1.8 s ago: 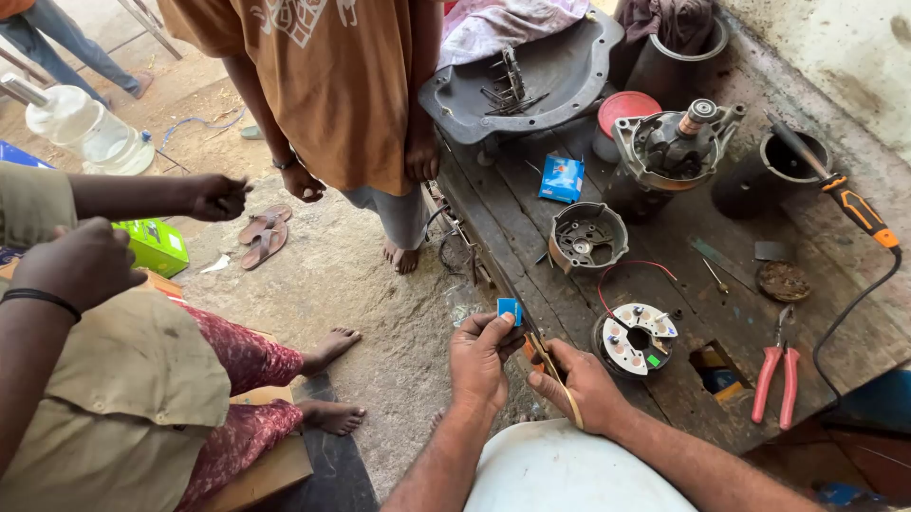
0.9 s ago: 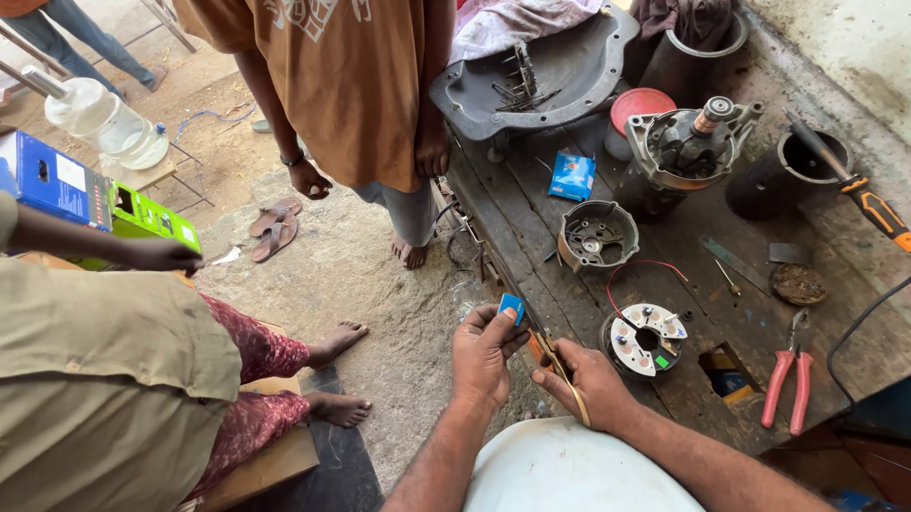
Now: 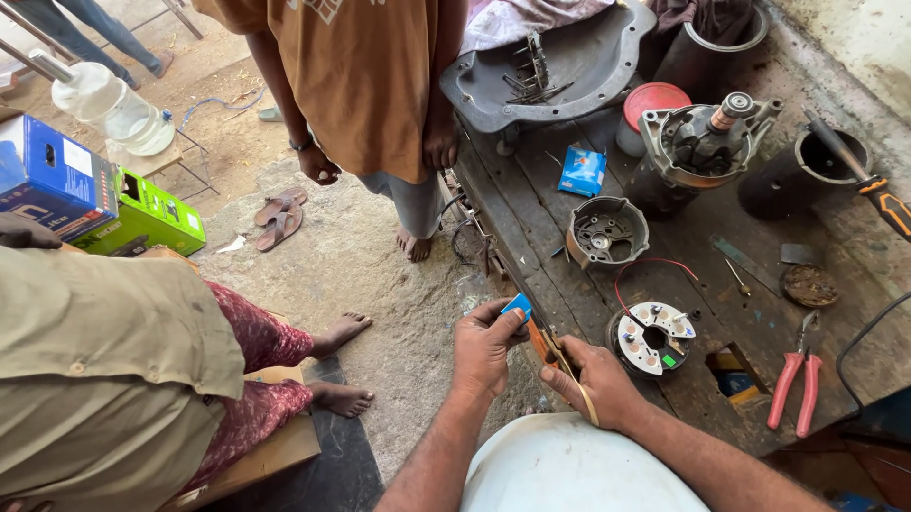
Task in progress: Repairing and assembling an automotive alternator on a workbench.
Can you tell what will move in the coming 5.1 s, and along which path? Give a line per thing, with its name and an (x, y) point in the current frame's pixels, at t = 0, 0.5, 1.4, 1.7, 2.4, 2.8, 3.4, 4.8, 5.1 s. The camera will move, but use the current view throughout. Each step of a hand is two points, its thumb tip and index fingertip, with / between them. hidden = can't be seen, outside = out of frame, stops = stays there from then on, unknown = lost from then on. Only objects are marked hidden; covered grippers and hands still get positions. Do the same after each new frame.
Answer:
brass-handled scissors: (557, 354) (556, 358) (554, 361) (553, 359) (553, 357) (552, 356) (571, 315) (560, 334) (557, 339)
small blue cardboard piece: (518, 307) (510, 312) (511, 317) (511, 315) (509, 316) (506, 317) (543, 359) (532, 299) (530, 296)
left hand: (518, 313)/(518, 304) (512, 316)/(513, 307) (510, 320)/(510, 311) (514, 318)/(512, 311) (515, 321)/(510, 312) (511, 323)/(509, 313) (538, 364)/(535, 347) (524, 306)/(524, 305) (525, 304)/(525, 303)
right hand: (540, 373)/(555, 367) (540, 377)/(557, 373) (540, 380)/(559, 377) (540, 379)/(559, 374) (539, 386)/(556, 374) (541, 384)/(558, 371) (555, 361)/(557, 335) (553, 367)/(553, 352) (549, 367)/(553, 358)

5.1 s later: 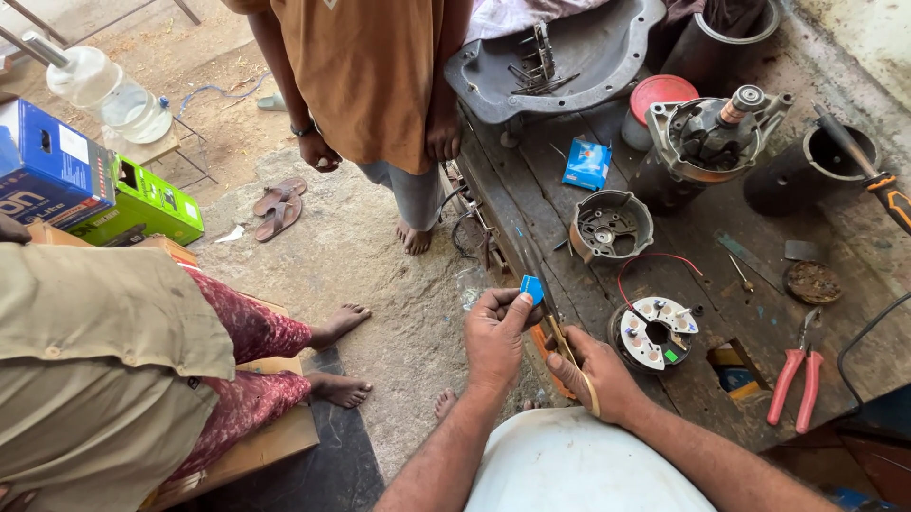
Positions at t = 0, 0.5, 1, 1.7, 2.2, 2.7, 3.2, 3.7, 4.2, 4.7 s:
brass-handled scissors: (557, 331) (558, 330) (557, 334) (552, 339) (555, 340) (557, 342) (553, 347) (552, 351) (572, 317) (552, 359)
small blue cardboard piece: (531, 289) (533, 289) (529, 292) (520, 300) (520, 297) (520, 297) (520, 308) (517, 315) (518, 324) (521, 314)
left hand: (525, 297)/(526, 295) (526, 296)/(526, 294) (521, 296)/(521, 291) (516, 303)/(515, 297) (512, 298)/(515, 292) (519, 302)/(519, 297) (514, 311)/(516, 309) (511, 320)/(510, 316) (514, 327)/(517, 321) (519, 317)/(516, 309)
right hand: (548, 360)/(552, 350) (548, 357)/(555, 354) (543, 360)/(562, 358) (541, 365)/(559, 359) (543, 365)/(558, 355) (543, 369)/(562, 362) (541, 374)/(560, 366) (540, 377)/(558, 368) (551, 368)/(560, 336) (594, 412)/(539, 365)

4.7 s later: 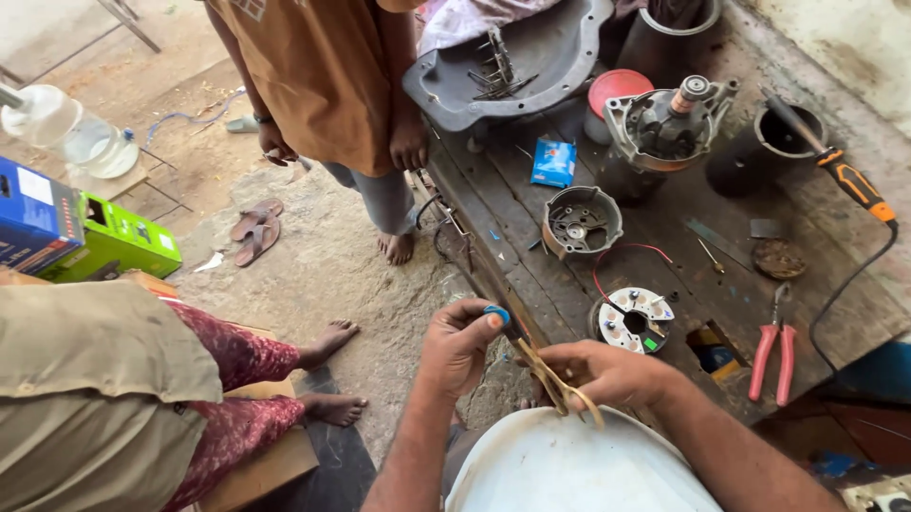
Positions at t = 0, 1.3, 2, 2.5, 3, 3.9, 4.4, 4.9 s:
brass-handled scissors: (531, 358) (665, 349) (688, 435) (727, 445) (741, 465) (780, 484) (772, 452) (771, 451)
small blue cardboard piece: (497, 316) (544, 333) (541, 336) (602, 383) (639, 403) (678, 403) (692, 397) (695, 396)
left hand: (494, 320)/(492, 311) (544, 340)/(544, 332) (544, 340)/(538, 332) (599, 389)/(596, 371) (638, 405)/(639, 397) (678, 405)/(682, 394) (694, 401)/(699, 395) (691, 404)/(700, 385)
right hand: (573, 407)/(520, 365) (651, 339)/(629, 331) (657, 423)/(653, 414) (703, 438)/(704, 429) (717, 454)/(716, 453) (753, 474)/(747, 473) (753, 439)/(748, 444) (753, 440)/(747, 446)

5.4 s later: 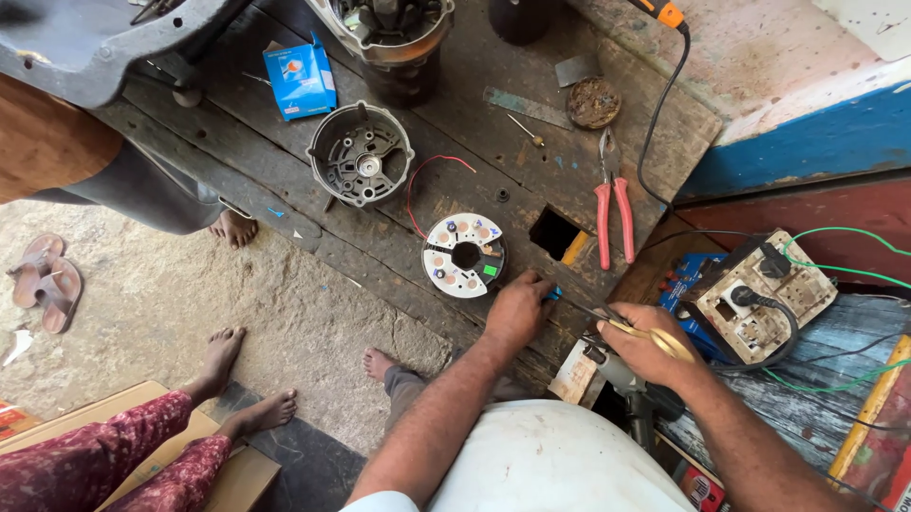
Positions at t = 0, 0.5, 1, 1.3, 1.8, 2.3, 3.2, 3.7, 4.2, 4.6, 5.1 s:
brass-handled scissors: (621, 326) (613, 322) (588, 305) (576, 301) (579, 289) (573, 292) (613, 373) (610, 360) (609, 360) (596, 359) (587, 281)
small blue cardboard piece: (554, 294) (558, 292) (551, 296) (556, 294) (551, 294) (548, 294) (554, 294) (537, 261) (518, 251) (501, 224) (428, 235)
left hand: (553, 307)/(554, 287) (552, 301)/(556, 286) (549, 300)/(547, 292) (549, 301)/(552, 292) (547, 302)/(549, 288) (544, 304)/(545, 290) (550, 296)/(551, 286) (529, 263)/(530, 254) (509, 251)/(511, 240) (485, 230)/(485, 222) (416, 230)/(418, 221)
right hand: (600, 326)/(602, 329) (597, 325)/(599, 327) (584, 316)/(599, 312) (586, 313)/(593, 308) (574, 306)/(581, 306) (572, 314)/(576, 308) (589, 360)/(590, 332) (595, 322)/(576, 316) (579, 328)/(568, 289) (590, 294)/(572, 300) (555, 279)/(546, 239)

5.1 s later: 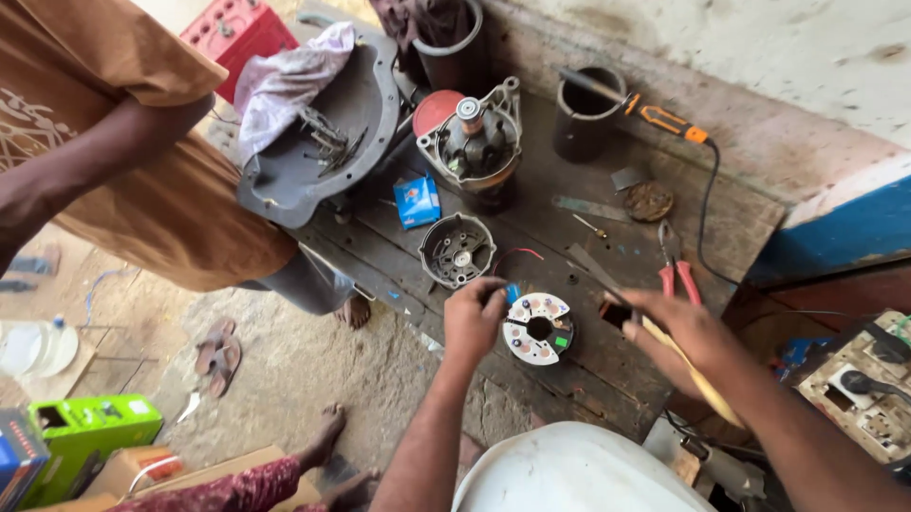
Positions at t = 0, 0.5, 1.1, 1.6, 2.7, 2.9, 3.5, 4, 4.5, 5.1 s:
brass-handled scissors: (643, 321) (563, 224) (546, 208) stops
small blue cardboard piece: (511, 294) (512, 346) (541, 317) (554, 321) (559, 325) (561, 326) (560, 335) (562, 331) (562, 325) hidden
small black bushing: (574, 279) (574, 279) (574, 279) (574, 279) (574, 279) (574, 279) (574, 279) (574, 276) (550, 284) (548, 288)
left hand: (501, 290)/(503, 283) (502, 337)/(507, 334) (529, 306)/(532, 300) (545, 308)/(547, 300) (548, 314)/(550, 298) (547, 314)/(546, 295) (548, 323)/(546, 306) (550, 323)/(547, 312) (552, 323)/(550, 305) (551, 318)/(553, 305)
right hand: (626, 330)/(615, 296) (567, 232)/(544, 210) (560, 280)/(560, 283) (558, 318)/(556, 325) (564, 322)/(567, 327) (565, 326)/(570, 329) (594, 308)/(603, 304) (581, 301)/(580, 284) (568, 321)/(566, 301) (566, 321)/(565, 301)

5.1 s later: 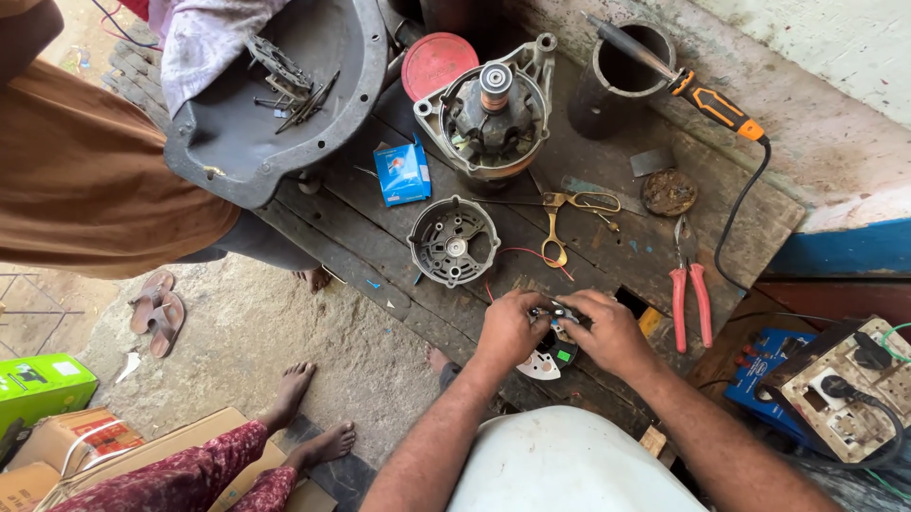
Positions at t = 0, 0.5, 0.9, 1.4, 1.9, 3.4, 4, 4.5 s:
round gray alternator end cover: (454, 242) (454, 242) (454, 242) (454, 242) (454, 242) (390, 318) (451, 255) (434, 226)
left hand: (545, 320)/(547, 304) (548, 313)/(550, 301) (545, 313)/(547, 303) (545, 319)/(545, 308) (545, 321)/(547, 309) (390, 364)/(397, 340) (464, 302)/(453, 288) (286, 89)/(240, 80)
right hand: (561, 323)/(560, 300) (561, 319)/(562, 302) (558, 318)/(563, 306) (560, 320)/(560, 307) (561, 323)/(561, 309) (635, 313)/(625, 289) (614, 352)/(612, 330) (638, 273)/(640, 254)

